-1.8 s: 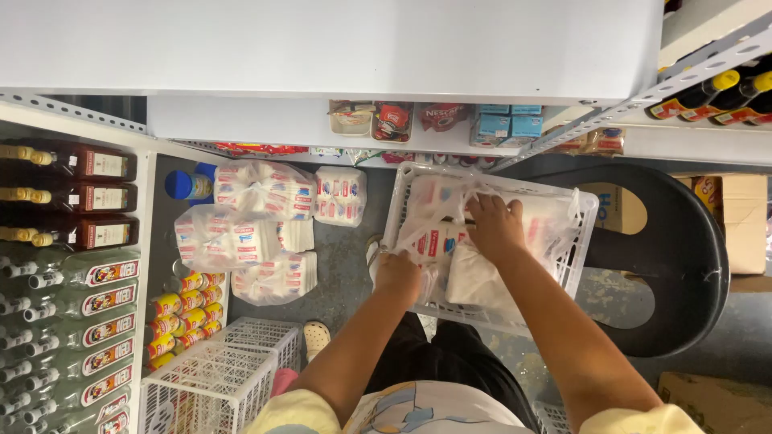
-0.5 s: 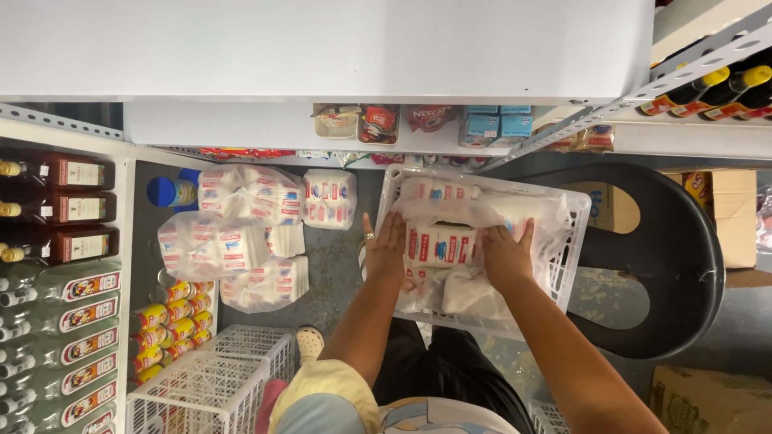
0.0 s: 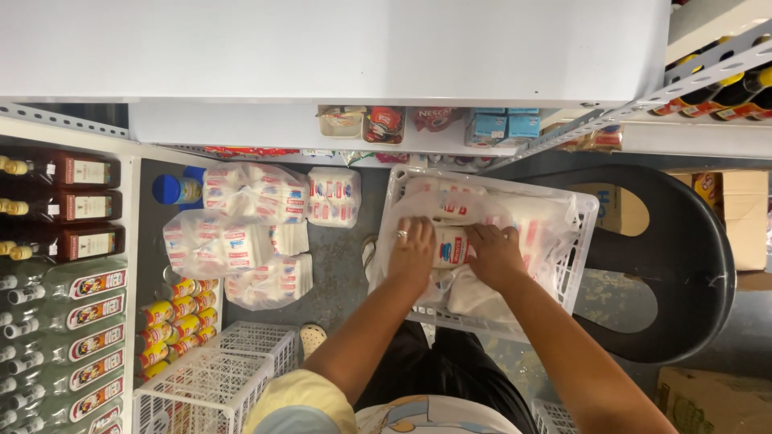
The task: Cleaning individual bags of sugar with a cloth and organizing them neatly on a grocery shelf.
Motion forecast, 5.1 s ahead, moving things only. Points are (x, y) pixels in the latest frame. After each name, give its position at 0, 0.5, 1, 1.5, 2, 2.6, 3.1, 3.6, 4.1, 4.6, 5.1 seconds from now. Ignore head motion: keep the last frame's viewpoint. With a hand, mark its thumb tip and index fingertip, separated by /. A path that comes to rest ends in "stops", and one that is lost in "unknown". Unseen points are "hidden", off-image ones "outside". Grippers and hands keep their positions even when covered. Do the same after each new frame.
white cleaning cloth: (478, 295) (478, 295) (478, 295) (483, 293) (468, 299) (538, 288) (502, 209) (447, 255) (449, 309) (534, 289) (532, 247)
Victoria sugar bag: (449, 247) (450, 246) (461, 260) (434, 261) (418, 261) (346, 370) (400, 405) (311, 390) (347, 322) (298, 325) (356, 358)
left hand: (418, 261)/(426, 222) (433, 252)/(429, 226) (459, 271)/(463, 243) (445, 232)/(451, 219) (418, 215)/(438, 208) (405, 213)/(450, 203) (423, 186)/(487, 193) (396, 159)/(476, 168) (408, 166)/(475, 180) (400, 163)/(442, 146) (439, 184)/(470, 162)
right hand: (470, 259)/(468, 227) (467, 262)/(467, 234) (474, 264)/(466, 235) (492, 297)/(519, 261) (480, 316)/(484, 290) (557, 284)/(544, 250) (539, 206)/(547, 165) (462, 291)/(440, 237) (464, 350)/(432, 298) (554, 277)/(543, 254) (498, 264)/(506, 211)

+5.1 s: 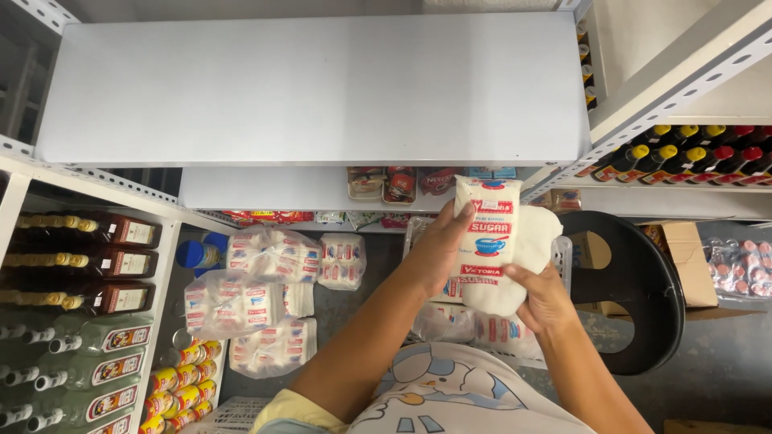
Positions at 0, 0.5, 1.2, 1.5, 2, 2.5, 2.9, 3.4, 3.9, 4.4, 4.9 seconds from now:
white cleaning cloth: (531, 247) (513, 234) (474, 183) (456, 211) (448, 280) (493, 289) (477, 304) (491, 306) stops
Victoria sugar bag: (486, 231) (477, 224) (464, 240) (450, 235) (446, 213) (434, 221) (417, 229) (433, 215) (491, 197) (541, 109) (528, 86)
left hand: (468, 206)/(482, 196) (462, 221)/(456, 190) (436, 210)/(475, 205) (422, 211)/(459, 197) (405, 200)/(460, 186) (398, 199)/(447, 179) (385, 213)/(430, 199) (410, 201)/(426, 176) (483, 200)/(468, 152) (523, 130)/(503, 66) (517, 99)/(504, 45)
right hand: (508, 265)/(508, 231) (481, 260)/(498, 228) (487, 214)/(490, 172) (455, 250)/(448, 205) (473, 313)/(451, 275) (502, 274)/(489, 269) (483, 291)/(497, 290) (493, 227)/(476, 212) (497, 217)/(501, 170) (553, 121)/(549, 78) (532, 92)/(531, 72)

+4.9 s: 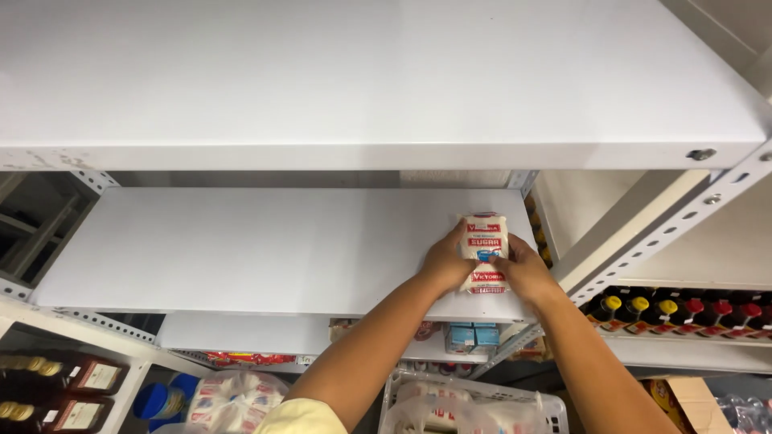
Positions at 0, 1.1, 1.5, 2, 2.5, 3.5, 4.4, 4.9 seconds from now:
Victoria sugar bag: (485, 253) (483, 230) (482, 231) (485, 227) (485, 224) (482, 255) stops
left hand: (476, 264)/(462, 219) (478, 244)/(469, 207) (473, 241)/(472, 210) (487, 236)/(477, 211) (478, 241)/(477, 212) (453, 421)/(458, 408) outside outside
right hand: (489, 258)/(487, 240) (497, 234)/(504, 214) (496, 233)/(500, 218) (489, 230)/(498, 214) (490, 230)/(498, 216) (484, 433)/(480, 414) outside outside

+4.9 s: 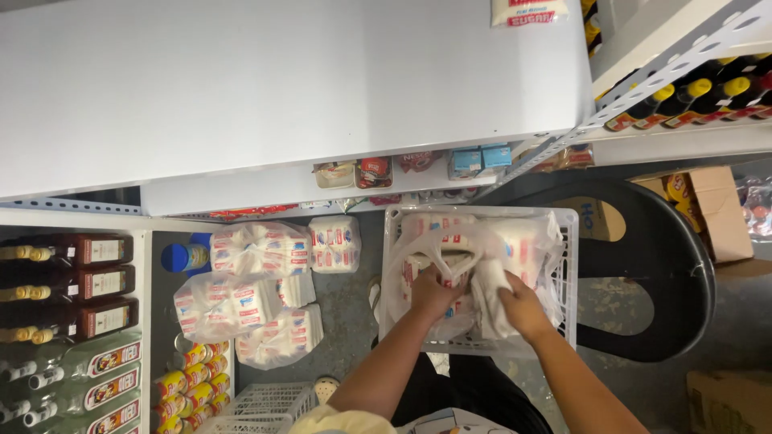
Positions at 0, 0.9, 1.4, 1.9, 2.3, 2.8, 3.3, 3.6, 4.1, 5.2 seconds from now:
white cleaning cloth: (492, 295) (438, 301) (426, 304) (547, 282) (450, 324) (459, 317) (410, 220) (396, 237) (407, 294) (487, 334)
Victoria sugar bag: (452, 275) (422, 295) (432, 274) (398, 256) (404, 232) (400, 238) (427, 253) (420, 269) (425, 232) (428, 248)
left hand: (466, 282)/(448, 273) (380, 264)/(437, 258) (381, 267)/(430, 258) (347, 261)/(388, 238) (346, 254)/(389, 217) (341, 256)/(387, 222) (376, 269)/(416, 237) (384, 295)/(413, 237) (340, 253)/(399, 237) (399, 278)/(414, 229)
right hand: (499, 292)/(499, 273) (407, 355)/(398, 303) (422, 348)/(411, 293) (602, 274)/(585, 250) (474, 294)/(461, 279) (485, 285)/(458, 271) (441, 220)/(468, 166) (419, 243)/(413, 207) (421, 314)/(392, 272) (498, 308)/(474, 273)

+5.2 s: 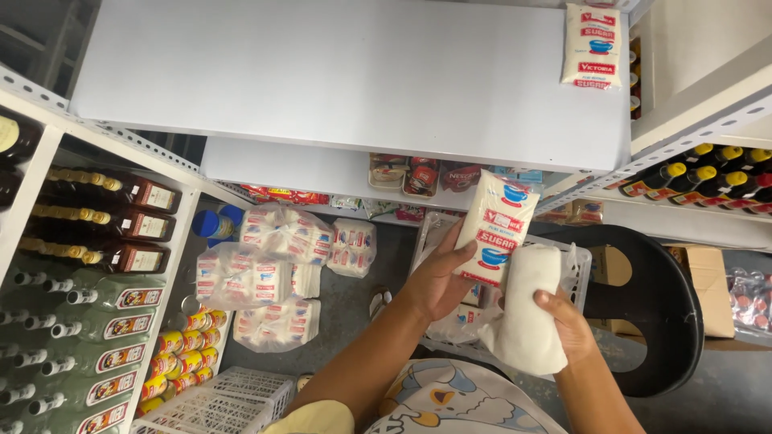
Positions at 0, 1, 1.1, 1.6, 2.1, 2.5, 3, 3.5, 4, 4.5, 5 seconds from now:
white cleaning cloth: (531, 309) (500, 308) (531, 286) (511, 199) (488, 259) (500, 301) (515, 311) (514, 302) (514, 318) stops
Victoria sugar bag: (497, 228) (488, 240) (481, 253) (485, 251) (480, 221) (457, 230) (457, 250) (450, 246) (494, 235) (533, 148) (581, 66)
left hand: (473, 244)/(483, 214) (446, 237)/(497, 241) (445, 240)/(489, 236) (449, 232)/(496, 224) (435, 224)/(493, 225) (421, 218)/(473, 203) (421, 234)/(476, 225) (420, 233)/(464, 225) (478, 233)/(475, 200) (532, 179)/(510, 118) (578, 96)/(564, 37)
right hand: (540, 292)/(516, 268) (480, 298)/(480, 277) (507, 276)/(508, 255) (510, 220)/(513, 196) (467, 293)/(461, 247) (502, 305)/(495, 287) (516, 298)/(512, 292) (519, 285)/(541, 260) (496, 246)/(509, 206) (566, 149)/(569, 116) (623, 63)/(634, 50)

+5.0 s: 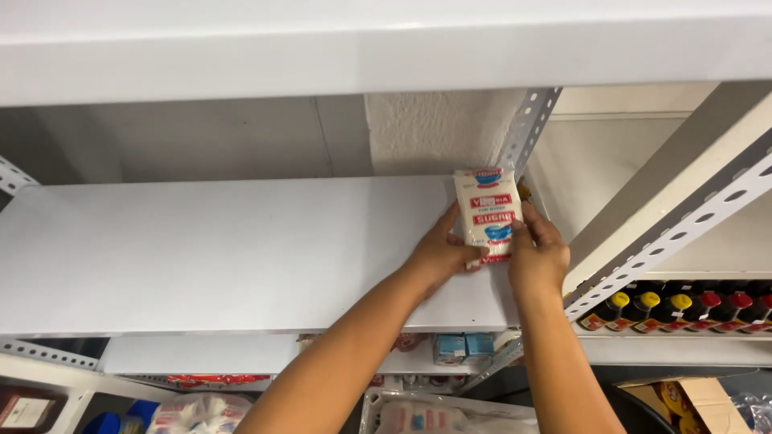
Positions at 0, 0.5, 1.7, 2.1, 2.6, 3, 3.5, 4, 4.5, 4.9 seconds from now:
Victoria sugar bag: (490, 215) (487, 196) (497, 192) (494, 236) stops
left hand: (484, 256)/(461, 200) (489, 222)/(465, 180) (484, 217)/(466, 186) (468, 328)/(471, 309) outside outside outside outside outside outside
right hand: (516, 223)/(524, 209) (516, 197)/(516, 188) (525, 211)/(536, 186) (495, 347)/(491, 312) outside outside outside outside outside outside

